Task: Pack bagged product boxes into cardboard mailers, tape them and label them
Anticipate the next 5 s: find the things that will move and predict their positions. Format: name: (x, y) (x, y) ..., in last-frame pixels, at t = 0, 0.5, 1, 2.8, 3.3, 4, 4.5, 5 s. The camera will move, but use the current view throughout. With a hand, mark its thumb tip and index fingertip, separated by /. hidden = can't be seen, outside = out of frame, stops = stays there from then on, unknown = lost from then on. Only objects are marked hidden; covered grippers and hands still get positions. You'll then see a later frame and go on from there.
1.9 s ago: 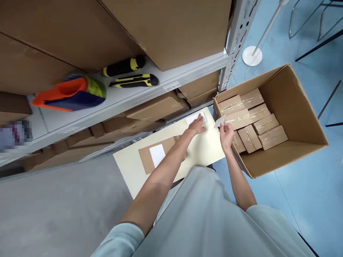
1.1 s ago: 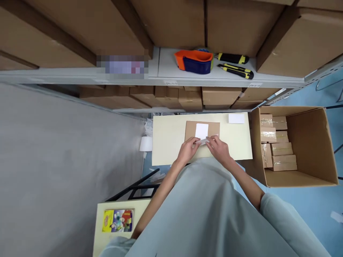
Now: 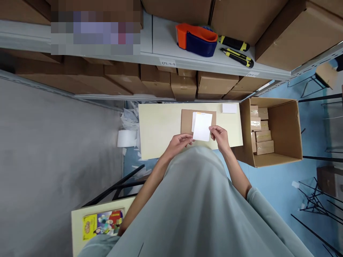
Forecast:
white shipping label with yellow mark: (202, 126) (207, 123) (200, 132) (181, 133) (185, 129) (199, 126) (207, 128) (206, 131)
left hand: (195, 139)/(194, 139) (199, 137)/(197, 139) (202, 136)/(201, 138) (73, 102)/(60, 94) (179, 126)/(181, 128) (194, 125)/(192, 128) (203, 128)/(200, 131) (201, 128)/(198, 130)
right hand: (209, 127)/(210, 130) (214, 124)/(214, 128) (206, 133)/(205, 135) (187, 134)/(190, 137) (190, 135)/(189, 137) (202, 143)/(200, 145) (213, 128)/(214, 132) (212, 133)/(214, 136)

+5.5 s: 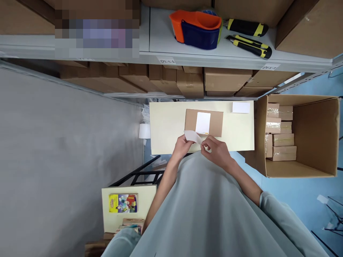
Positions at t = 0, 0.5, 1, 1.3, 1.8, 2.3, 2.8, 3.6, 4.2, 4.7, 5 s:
white shipping label with yellow mark: (193, 137) (202, 125) stops
left hand: (198, 137)/(197, 138) (196, 127)/(196, 130) (196, 124)/(196, 128) (196, 124)/(197, 126) (197, 125)/(196, 121) (200, 130)/(201, 118) (197, 131)/(199, 118) (202, 132)/(202, 120) (203, 127)/(201, 115) (202, 136)/(202, 125) (191, 136)/(181, 124)
right hand: (203, 146)/(202, 149) (208, 126)/(210, 129) (210, 126)/(208, 127) (210, 126)/(208, 127) (209, 127)/(209, 125) (206, 129)/(207, 117) (207, 131)/(209, 119) (205, 131)/(207, 120) (206, 128)/(207, 117) (206, 135)/(206, 125) (217, 136)/(226, 128)

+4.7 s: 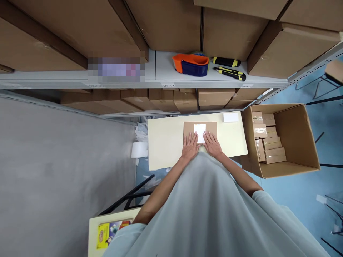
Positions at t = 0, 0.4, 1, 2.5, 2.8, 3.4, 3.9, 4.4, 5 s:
small brown cardboard mailer box: (200, 133) (200, 133) (197, 138) (192, 135) (191, 138) (193, 134) stops
white shipping label with yellow mark: (200, 133) (200, 133) (199, 149) (192, 134) (190, 138) (193, 134) stops
orange and blue tape dispenser: (191, 64) (191, 64) (191, 64) (191, 64) (191, 64) (186, 67) (198, 98) (209, 135) (212, 140)
left hand: (200, 145)/(199, 135) (190, 146)/(179, 137) (181, 140)/(179, 134) (174, 147)/(175, 145) unknown
right hand: (203, 144)/(203, 135) (214, 144)/(220, 136) (211, 137)/(214, 129) (206, 146)/(207, 143) (204, 140)/(206, 131) (192, 76)/(190, 64) (198, 104)/(198, 101) (206, 141)/(204, 139) (211, 149)/(211, 142)

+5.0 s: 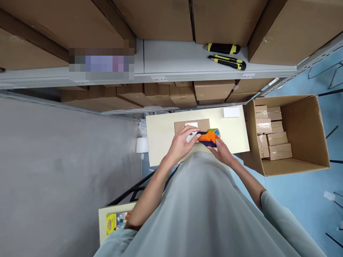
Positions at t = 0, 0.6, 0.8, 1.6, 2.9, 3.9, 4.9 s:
orange and blue tape dispenser: (208, 138) (214, 142) (213, 144) (207, 158) (229, 153) (225, 136) (223, 142)
left hand: (200, 134)/(202, 131) (205, 138)/(207, 135) (203, 141)/(206, 137) (197, 155)/(202, 149) (208, 149)/(205, 145) (197, 144)/(193, 145) (201, 134)/(199, 135)
right hand: (207, 147)/(207, 140) (213, 151)/(214, 148) (213, 154)/(214, 150) (207, 168)/(211, 166) (232, 159)/(236, 156) (225, 142)/(228, 135) (222, 148)/(225, 143)

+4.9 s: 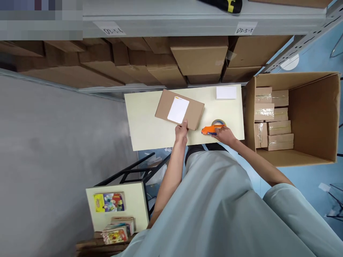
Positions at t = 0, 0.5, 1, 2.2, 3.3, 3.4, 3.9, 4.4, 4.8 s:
small brown cardboard mailer box: (180, 109) (184, 109) (185, 110) (191, 110) (193, 116) (194, 117) (191, 114) (192, 116) (192, 118)
white shipping label with yellow mark: (178, 110) (181, 110) (182, 111) (190, 108) (193, 115) (192, 114) (188, 112) (190, 115) (190, 117)
orange and blue tape dispenser: (213, 129) (207, 137) (213, 138) (205, 134) (224, 124) (220, 123) (217, 123) (217, 139) (235, 133)
left hand: (186, 118)/(185, 120) (198, 101)/(185, 93) (199, 105)/(188, 95) (205, 118)/(200, 103) (204, 126)/(204, 114) (204, 128)/(205, 117) (208, 99)/(198, 92) (211, 109)/(207, 98) (213, 111)/(209, 100)
right hand: (212, 136)/(216, 130) (207, 143)/(209, 138) (213, 145)/(215, 141) (205, 140)/(207, 134) (222, 131)/(226, 125) (219, 130)/(223, 124) (215, 131)/(219, 128) (218, 145)/(220, 140) (233, 139)/(237, 135)

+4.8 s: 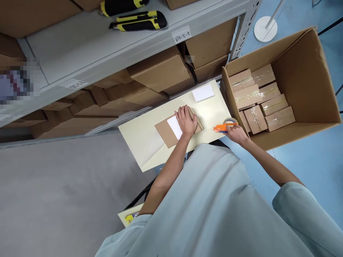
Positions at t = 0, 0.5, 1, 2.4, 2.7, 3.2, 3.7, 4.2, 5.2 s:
small brown cardboard mailer box: (178, 127) (182, 128) (174, 132) (181, 129) (181, 129) (181, 128) (180, 128) (174, 128) (167, 139)
orange and blue tape dispenser: (226, 127) (215, 121) (188, 98) (60, 31) stops
left hand: (194, 115)/(188, 105) (198, 117)/(192, 106) (179, 121)/(181, 109) (158, 135)/(152, 125) (173, 140)/(160, 135) (174, 140)/(172, 138) (174, 141)/(172, 135) (156, 142)/(161, 133) (153, 141)/(158, 141)
right hand: (224, 133)/(228, 129) (211, 126)/(217, 124) (189, 107)/(196, 101) (171, 99)/(175, 87) (210, 131)/(211, 128) (196, 132)/(200, 124) (196, 129)/(201, 120) (192, 132)/(199, 119) (179, 131)/(184, 131)

